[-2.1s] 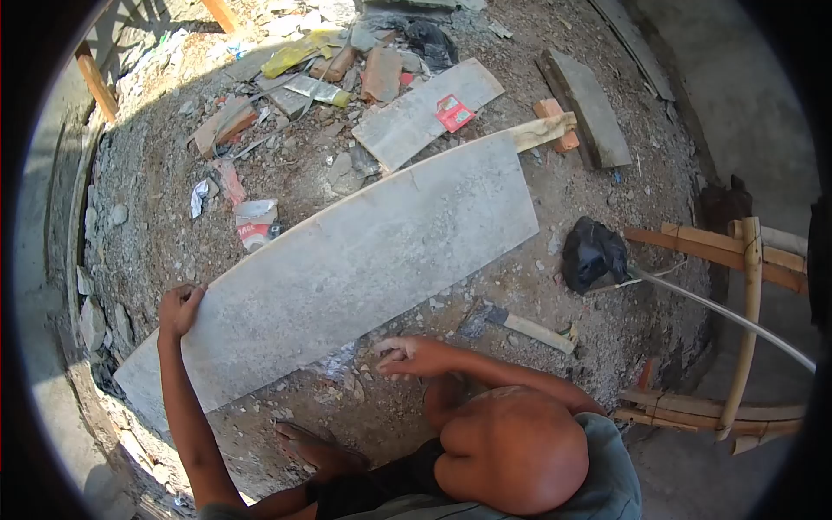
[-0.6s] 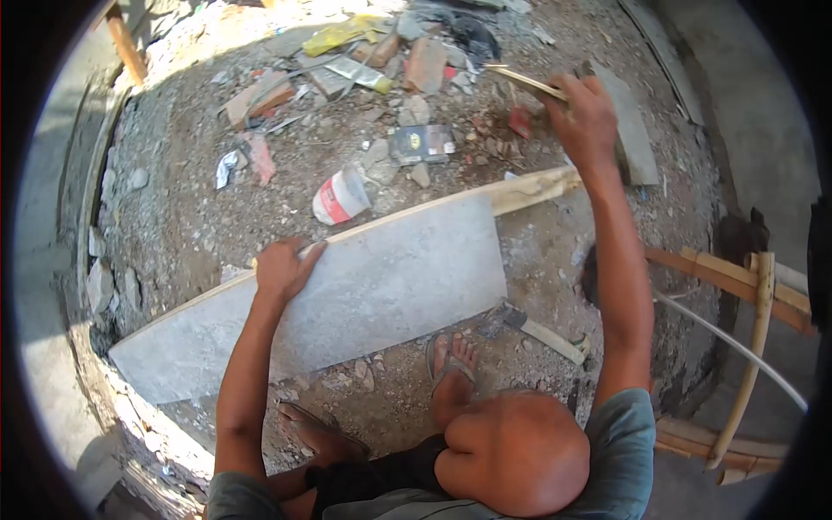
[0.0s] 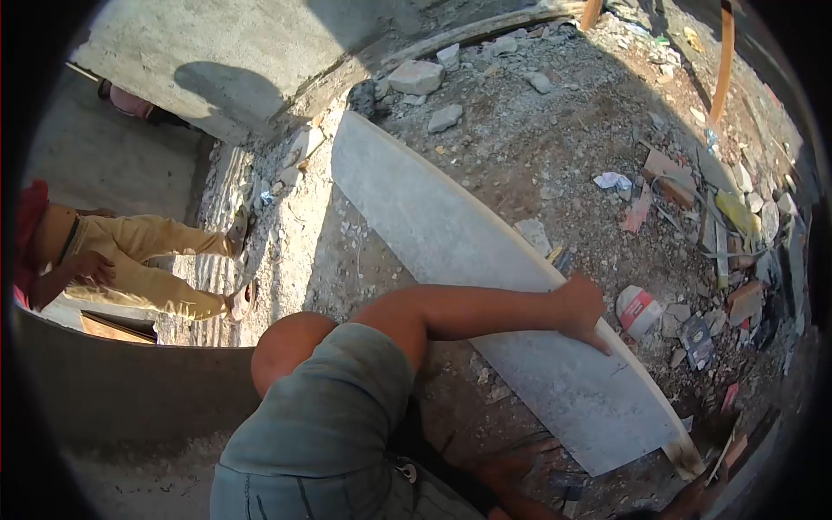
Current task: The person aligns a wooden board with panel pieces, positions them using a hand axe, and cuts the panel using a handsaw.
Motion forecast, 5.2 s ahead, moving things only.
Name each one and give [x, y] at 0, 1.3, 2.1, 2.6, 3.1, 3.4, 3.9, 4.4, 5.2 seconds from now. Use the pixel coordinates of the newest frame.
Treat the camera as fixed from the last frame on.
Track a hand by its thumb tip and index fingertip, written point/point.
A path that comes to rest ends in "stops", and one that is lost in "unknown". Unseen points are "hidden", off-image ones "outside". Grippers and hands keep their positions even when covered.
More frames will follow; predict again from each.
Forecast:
large grey panel with wooden batten: [487, 266] [478, 295] [523, 329] [548, 337] [557, 332] [538, 326] [520, 319] [484, 300] [490, 300]
narrow grey panel piece: [723, 458] [728, 401] [729, 484] [740, 475] [754, 385] stops
orange brick: [747, 457] [747, 457] [747, 457] [736, 454] [730, 452] [727, 458] [695, 465] [656, 338] [608, 297]
left hand: [601, 356]/[579, 316] [509, 250]/[487, 238] [607, 324]/[617, 297] [638, 284]/[642, 251] [624, 308]/[607, 303] [601, 334]/[587, 314] [596, 341]/[578, 310] [588, 361]/[577, 321] [588, 360]/[579, 321]
right hand: [712, 466]/[728, 465] [724, 413]/[731, 406] unknown

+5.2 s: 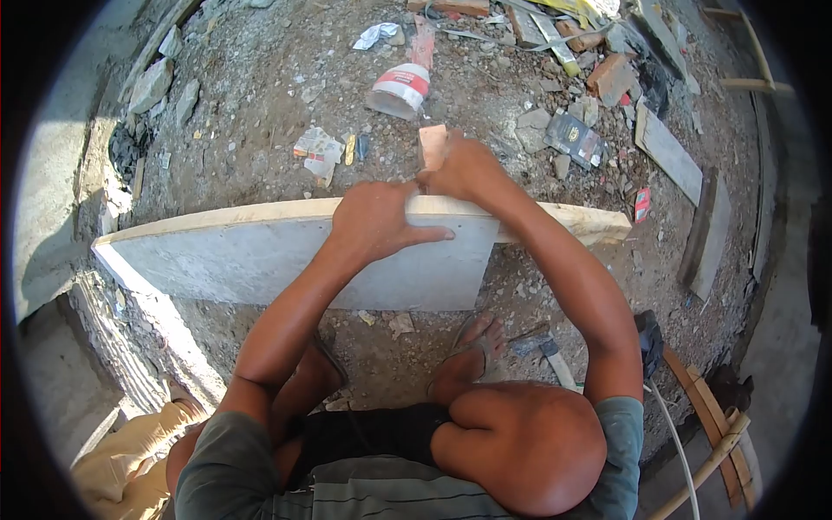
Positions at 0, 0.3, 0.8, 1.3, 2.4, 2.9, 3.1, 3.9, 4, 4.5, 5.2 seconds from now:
large grey panel with wooden batten: [293, 256] [295, 252] [362, 245] [368, 234] [369, 244] [346, 230] [346, 230] [357, 226] [355, 220] [353, 212] [346, 217]
narrow grey panel piece: [671, 153] [671, 153] [671, 153] [671, 153] [586, 246] [573, 207] [571, 209] [585, 209] [585, 210] [582, 210] [575, 214]
orange brick: [435, 151] [449, 164] [457, 146] stops
left hand: [444, 239]/[407, 202] [446, 239]/[406, 203] [438, 187]/[405, 176] [438, 176]/[404, 172] [448, 172]/[449, 149] [488, 179]/[493, 167] [492, 183]/[491, 169] stops
right hand: [421, 180]/[454, 152] [470, 183]/[493, 153] [607, 191]/[620, 179] [662, 166]/[656, 166] [650, 213]/[659, 224] [621, 163]/[632, 178] [622, 166]/[634, 179] [601, 236]/[599, 231] [596, 235]/[596, 228] [597, 236]/[595, 232] [570, 241]/[571, 241]

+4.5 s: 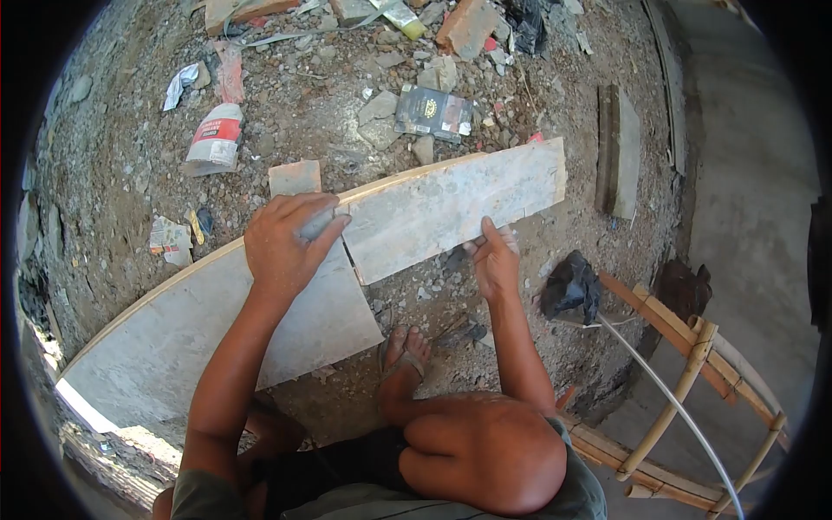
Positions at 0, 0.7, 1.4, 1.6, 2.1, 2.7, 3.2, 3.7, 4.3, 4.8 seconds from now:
right hand: [487, 219]/[483, 213] [457, 235]/[458, 232] [379, 272]/[370, 273] stops

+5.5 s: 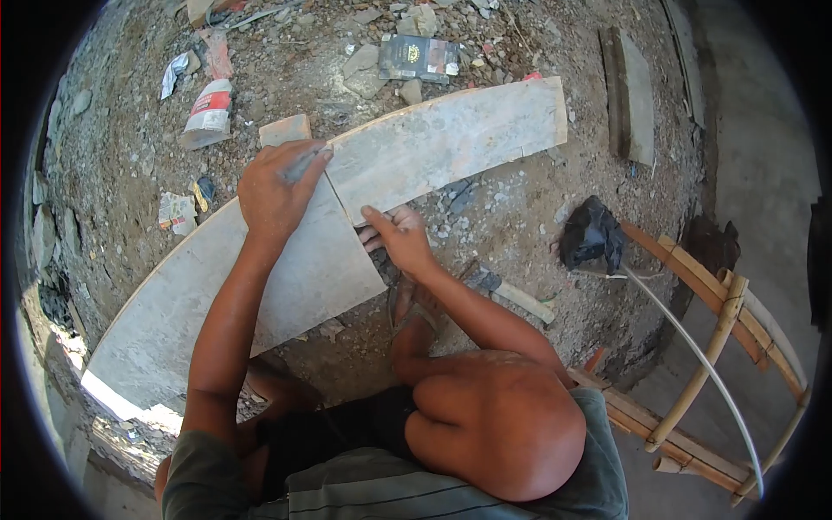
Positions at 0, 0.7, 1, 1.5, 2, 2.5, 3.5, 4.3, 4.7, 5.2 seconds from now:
large grey panel with wooden batten: [214, 283] [261, 275] [216, 271] [215, 279] [214, 286] stops
narrow grey panel piece: [449, 136] [465, 135] [465, 138] [458, 137] [446, 136] [449, 138] [441, 143] stops
hand axe with wooden handle: [507, 291] [507, 291] [507, 291] [507, 291] [507, 291] [507, 286] [506, 272] [432, 223] [413, 217] [441, 213]
small nail: hidden hidden hidden hidden [378, 177] [337, 159] [335, 163] [334, 164] [335, 164] hidden
left hand: [323, 156]/[317, 146] [327, 157]/[323, 143] [327, 164]/[341, 152] [339, 172]/[338, 160] [337, 177]/[324, 151] [330, 174]/[327, 157] [334, 170]/[330, 163] [330, 172]/[327, 159] [331, 172]/[328, 159] [312, 164]/[316, 149]
right hand: [362, 207]/[364, 221] [574, 257]/[567, 256] [584, 238]/[588, 232] [595, 251]/[600, 248] [392, 181]/[391, 172] [347, 169]/[345, 157] [475, 287]/[486, 277] [390, 237]/[401, 207] [396, 232]/[406, 203] [423, 264]/[427, 255]

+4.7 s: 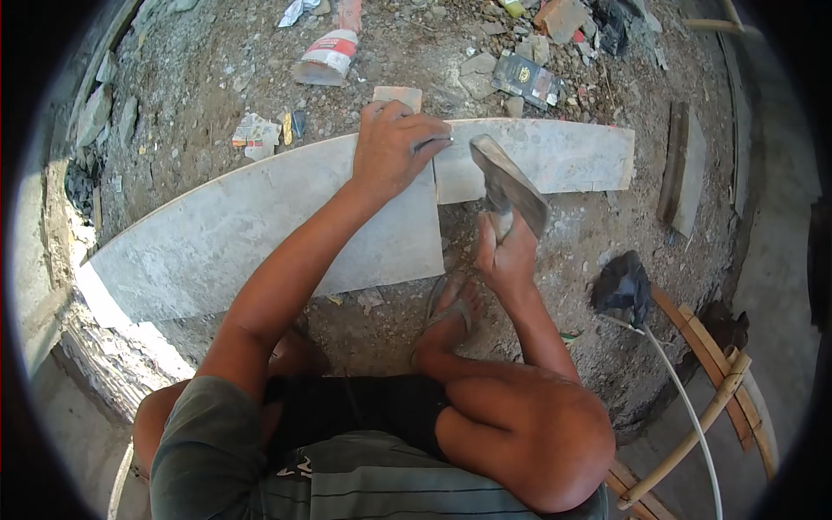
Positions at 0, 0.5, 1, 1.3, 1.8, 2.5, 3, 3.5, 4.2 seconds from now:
large grey panel with wooden batten: [263, 225] [260, 226] [261, 227] [261, 227] [260, 226] [307, 240] [271, 213] [271, 213] [261, 226]
narrow grey panel piece: [539, 155] [536, 152] [539, 155] [537, 156] [537, 158] [549, 160] [563, 160] [544, 157] [537, 165]
hand axe with wooden handle: [503, 208] [514, 219] [485, 183] [488, 199] [487, 181] [512, 241] [545, 294] stops
left hand: [444, 144]/[445, 132] [429, 131]/[436, 120] [425, 129]/[427, 123] [421, 122]/[420, 120] [413, 122]/[414, 116] [429, 123]/[425, 117] [544, 135]/[543, 115] [564, 121]/[558, 116] [571, 126]/[561, 125]
right hand: [490, 214]/[505, 192] [490, 258]/[492, 253] [478, 229]/[485, 226] [495, 242]/[498, 230] [475, 232]/[484, 233] [510, 271]/[519, 271] [615, 287]/[622, 283] [614, 277]/[625, 271] [628, 309]/[628, 312]

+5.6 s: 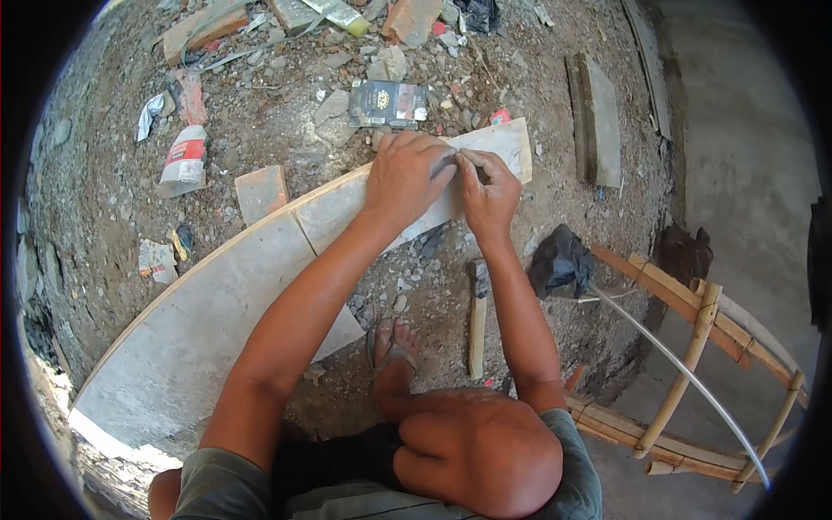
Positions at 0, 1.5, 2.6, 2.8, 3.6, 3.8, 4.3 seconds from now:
large grey panel with wooden batten: [214, 316] [208, 326] [186, 346] [186, 346] [177, 334] [205, 349] [218, 383]
narrow grey panel piece: [422, 201] [427, 200] [421, 190] [421, 190] [421, 186] [446, 204] [448, 254]
orange brick: [261, 194] [261, 194] [261, 194] [258, 195] [247, 198] [259, 210] [326, 153]
hand axe with wooden handle: [478, 307] [474, 220] [480, 277] [477, 271] [472, 330] stops
left hand: [445, 168]/[448, 156] [449, 164]/[449, 158] [377, 150]/[373, 125] [287, 162]/[274, 143] [346, 196]/[320, 181] [343, 223]/[326, 203] [387, 259]/[347, 243]
right hand: [462, 160]/[463, 152] [472, 234]/[481, 224] [479, 281]/[495, 271] [463, 252]/[464, 248] [235, 204]/[273, 170] [235, 207]/[269, 175] [287, 135]/[334, 72]

